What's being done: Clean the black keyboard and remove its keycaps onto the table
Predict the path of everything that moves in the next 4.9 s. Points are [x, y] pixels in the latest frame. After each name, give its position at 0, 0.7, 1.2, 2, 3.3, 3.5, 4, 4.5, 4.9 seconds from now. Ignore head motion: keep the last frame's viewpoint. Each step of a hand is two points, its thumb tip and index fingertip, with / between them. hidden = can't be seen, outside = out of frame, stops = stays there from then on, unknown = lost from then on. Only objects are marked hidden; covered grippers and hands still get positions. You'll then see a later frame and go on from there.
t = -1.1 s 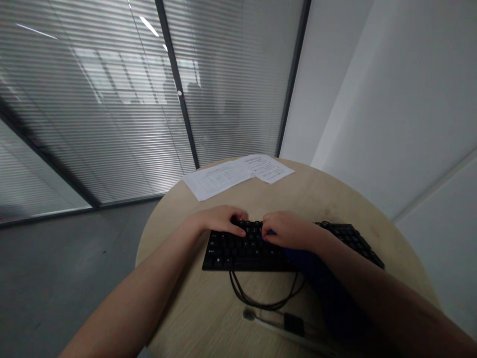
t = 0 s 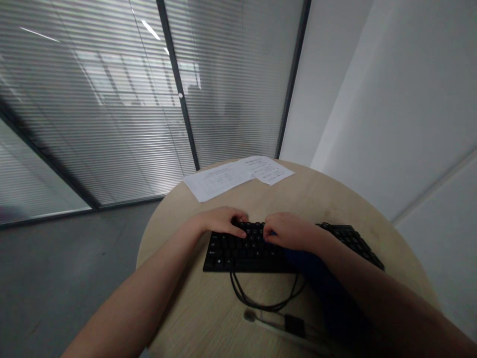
blue cleaning cloth: [325, 286] [327, 286] [331, 289] [333, 294] stops
right hand: [269, 238]/[267, 241] [269, 238]/[267, 241] [278, 246]/[267, 242] [282, 241]/[274, 242] [285, 236]/[280, 237] [283, 241]/[280, 243] [284, 239]/[281, 244] stops

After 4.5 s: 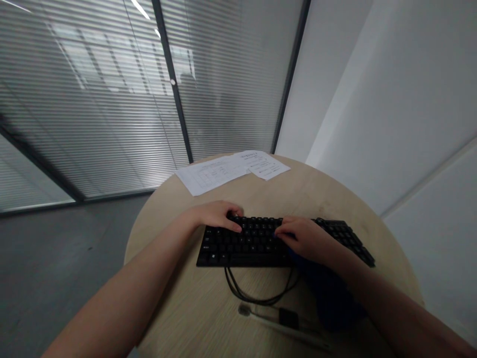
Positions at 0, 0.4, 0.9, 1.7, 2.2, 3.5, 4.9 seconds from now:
blue cleaning cloth: [328, 287] [328, 288] [328, 277] [329, 287] stops
right hand: [280, 235]/[275, 240] [281, 233]/[276, 239] [305, 215]/[298, 219] [286, 234]/[282, 238] [286, 233]/[281, 239] [294, 234]/[289, 238] [303, 232]/[299, 237]

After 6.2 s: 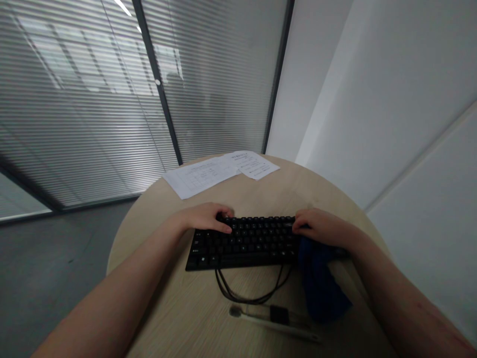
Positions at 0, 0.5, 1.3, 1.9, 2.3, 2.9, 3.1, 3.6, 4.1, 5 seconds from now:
blue cleaning cloth: [320, 279] [322, 274] [334, 280] [335, 283] [336, 282] stops
left hand: [230, 232]/[229, 225] [230, 231]/[228, 225] [233, 220]/[226, 221] stops
right hand: [297, 230]/[295, 237] [307, 221]/[305, 226] [303, 227]/[300, 227] [306, 229]/[300, 231] [312, 224]/[306, 226] [311, 229]/[305, 231] [311, 229]/[306, 231] [313, 232]/[308, 234] [312, 229]/[306, 231] [319, 230]/[314, 231]

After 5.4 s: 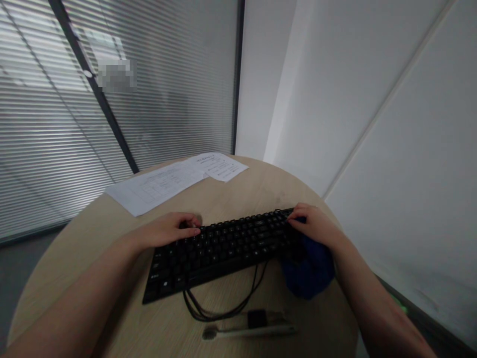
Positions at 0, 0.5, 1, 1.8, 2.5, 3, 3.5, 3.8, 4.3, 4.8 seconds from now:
right hand: [291, 219]/[288, 222] [295, 215]/[291, 215] [292, 221]/[289, 224] [291, 220]/[289, 224] [297, 219]/[294, 223] [297, 220]/[294, 222] [302, 211]/[297, 205] [300, 215]/[294, 202] stops

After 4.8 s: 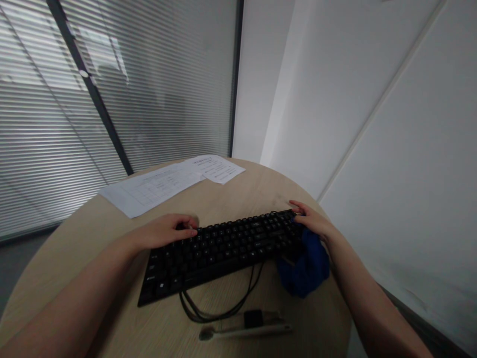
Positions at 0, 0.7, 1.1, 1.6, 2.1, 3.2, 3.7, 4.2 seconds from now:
right hand: [294, 219]/[288, 203] [295, 220]/[288, 202] [295, 221]/[288, 202] [299, 215]/[293, 200] [299, 220]/[290, 203] [304, 226]/[290, 204] [300, 223]/[289, 205] [297, 220]/[290, 204]

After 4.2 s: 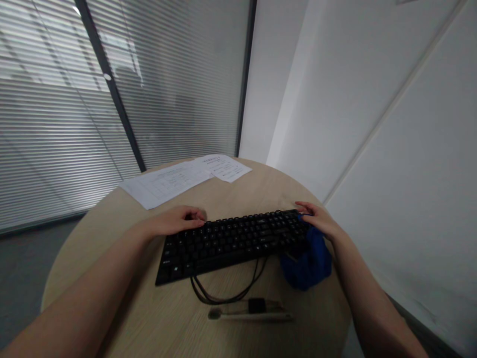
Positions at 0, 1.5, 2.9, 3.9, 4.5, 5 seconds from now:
blue cleaning cloth: [309, 259] [270, 282] [273, 285] [267, 279] [262, 279] [263, 276]
left hand: [206, 224]/[202, 227] [179, 243]/[184, 237] [178, 248]/[175, 240] [180, 246]/[177, 241] [180, 243]/[181, 237] [179, 243]/[179, 237]
right hand: [302, 219]/[295, 204] [184, 254]/[177, 254] [176, 256]/[180, 263] [189, 253]/[186, 261] [188, 253]/[185, 259] [196, 249]/[195, 255]

